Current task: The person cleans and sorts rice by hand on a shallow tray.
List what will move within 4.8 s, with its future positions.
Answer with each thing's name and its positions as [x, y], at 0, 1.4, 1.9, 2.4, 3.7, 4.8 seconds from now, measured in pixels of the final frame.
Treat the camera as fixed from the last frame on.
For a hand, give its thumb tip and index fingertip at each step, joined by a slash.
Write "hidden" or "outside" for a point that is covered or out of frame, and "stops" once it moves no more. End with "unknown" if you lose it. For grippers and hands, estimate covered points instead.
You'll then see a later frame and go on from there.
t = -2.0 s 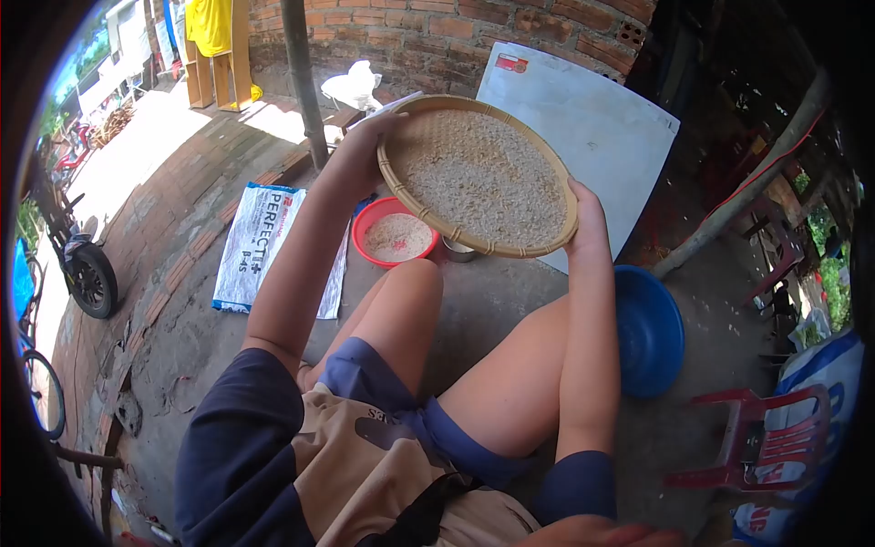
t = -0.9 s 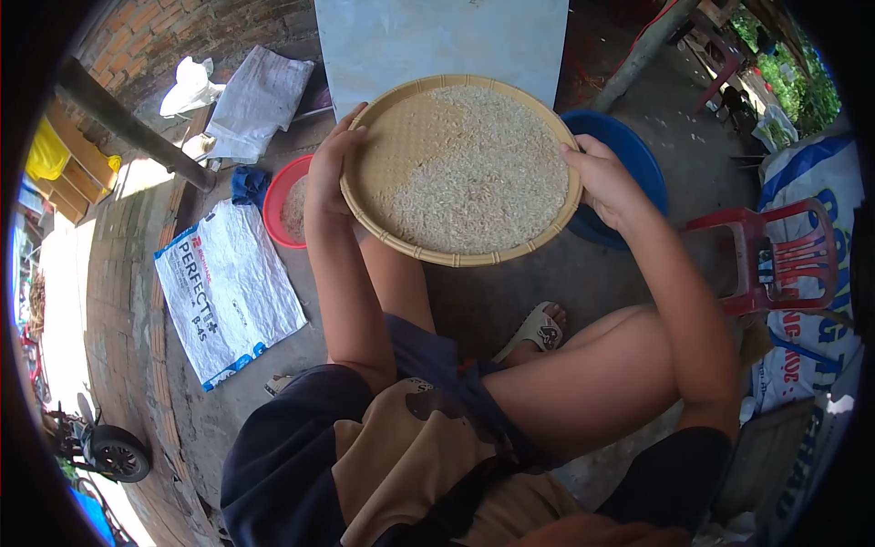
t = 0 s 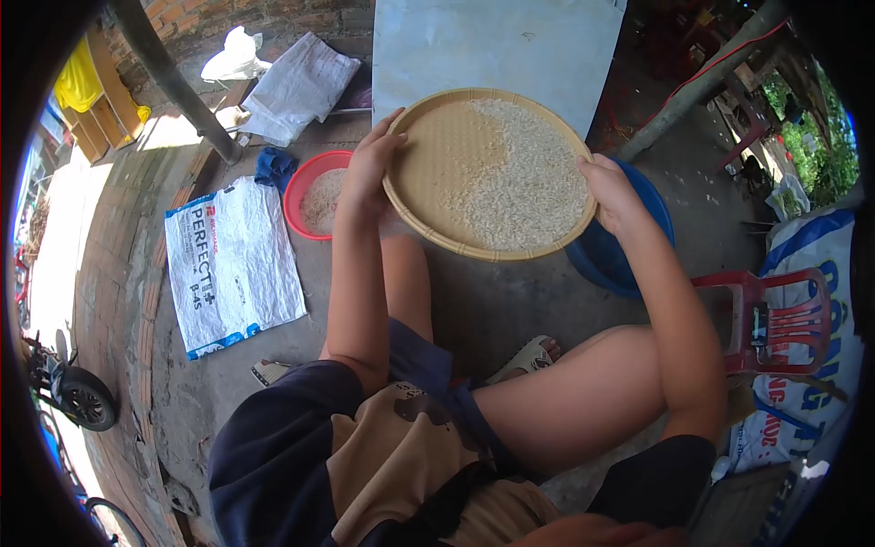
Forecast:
round woven tray of rice: [489, 174] [498, 177] [478, 178] [478, 172] [479, 179] [519, 182]
left hand: [405, 137]/[409, 113] [411, 146]/[414, 116] [391, 145]/[404, 116] [389, 146]/[400, 115] [395, 147]/[407, 121] [439, 154]/[437, 124]
right hand: [577, 158]/[565, 162] [580, 164]/[572, 168] [567, 165]/[558, 170] [572, 154]/[565, 154] [566, 173]/[560, 175] [597, 175]/[589, 177]

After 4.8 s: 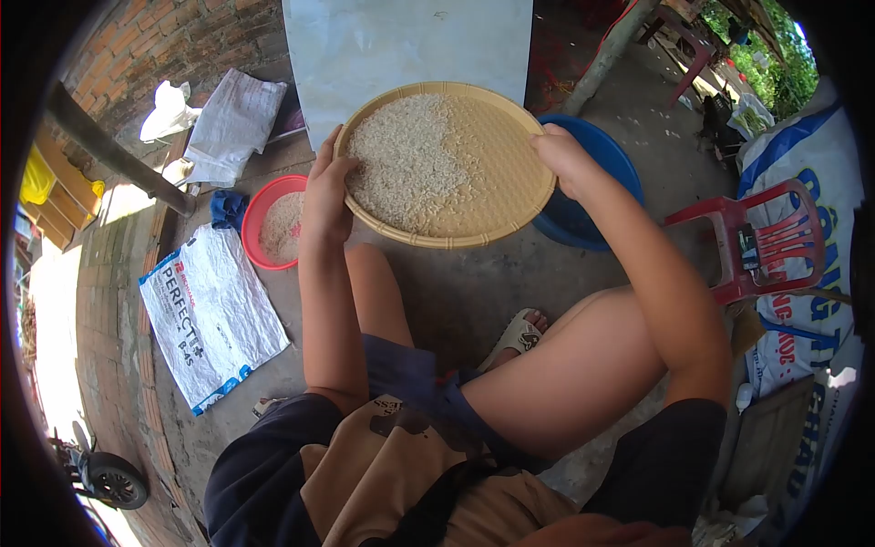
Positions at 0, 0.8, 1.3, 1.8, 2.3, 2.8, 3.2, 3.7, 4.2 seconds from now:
round woven tray of rice: [446, 164] [532, 152] [531, 150] [522, 147] [506, 155] [299, 216] [193, 334] [152, 469] [125, 403]
left hand: [355, 159]/[350, 129] [474, 131]/[464, 108] [484, 130]/[471, 110] [474, 129]/[458, 109] [433, 125]/[420, 90] [178, 245]/[178, 196] [117, 399]/[103, 354] [130, 526]/[108, 486] unknown
right hand: [528, 134]/[522, 139] [745, 276]/[745, 271] [743, 271]/[746, 261] [747, 271]/[752, 268] [668, 217]/[663, 210] [430, 91]/[405, 117] [232, 197]/[221, 213] [98, 356]/[102, 360] [115, 229]/[117, 244]

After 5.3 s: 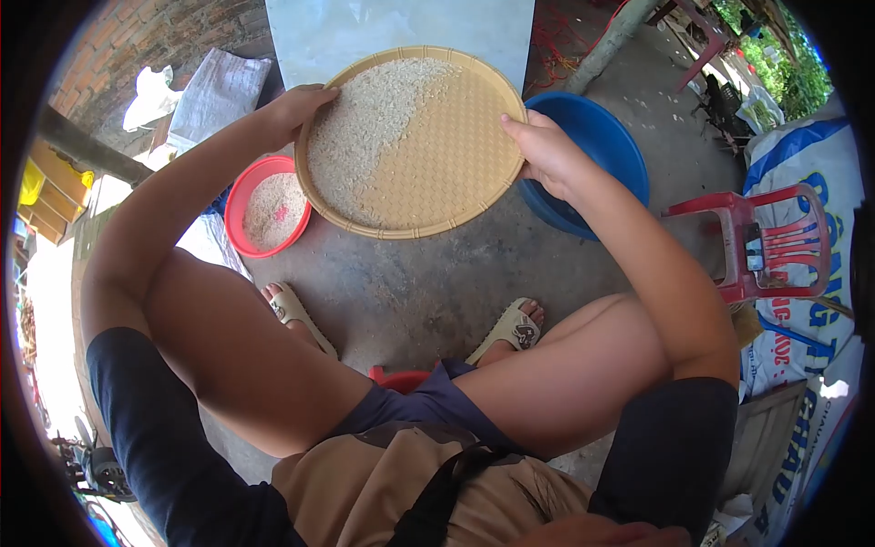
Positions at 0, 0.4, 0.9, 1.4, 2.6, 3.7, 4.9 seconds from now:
round woven tray of rice: [412, 141] [411, 140] [389, 139] [400, 137] [400, 124] [421, 128] [425, 125]
left hand: [338, 91]/[345, 101] [341, 89]/[346, 101] [320, 90]/[328, 102] [321, 89]/[329, 97] [326, 77]/[331, 88] [364, 80]/[360, 83] [364, 95]/[357, 92]
right hand: [507, 117]/[494, 126] [505, 109]/[493, 119] [476, 118]/[469, 129] [489, 113]/[481, 122] [492, 111]/[486, 113] [509, 119]/[499, 124] [494, 111]/[490, 114]

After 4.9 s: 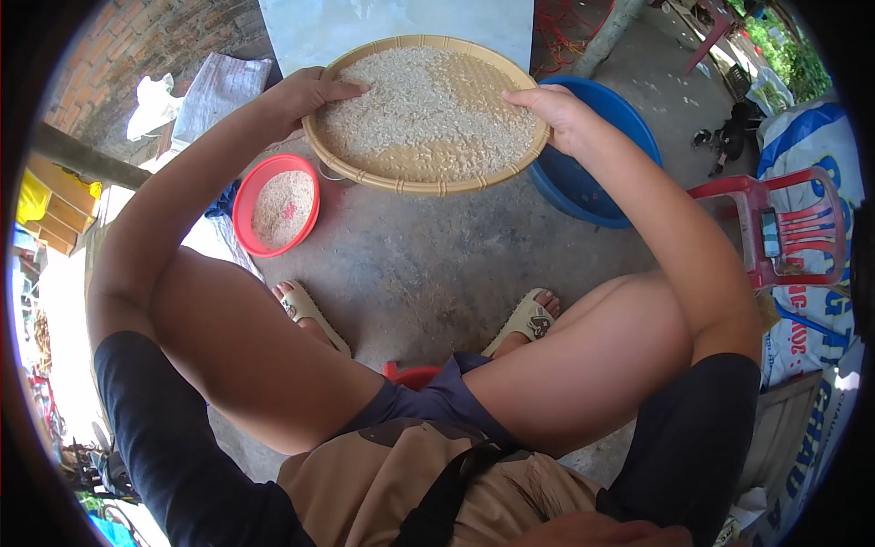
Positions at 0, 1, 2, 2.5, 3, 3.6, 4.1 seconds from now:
round woven tray of rice: [427, 114] [398, 109] [426, 112] [414, 111] [398, 112] [431, 118] [416, 116]
left hand: [360, 86]/[355, 84] [322, 62]/[333, 79] [329, 56]/[337, 66] [326, 59]/[335, 69] [319, 61]/[329, 73] [333, 64]/[343, 73] [331, 65]/[337, 78]
right hand: [497, 96]/[494, 99] [511, 76]/[491, 88] [531, 83]/[508, 92] [523, 78]/[503, 94] [508, 75]/[496, 95] [528, 82]/[509, 100] [521, 79]/[507, 92]

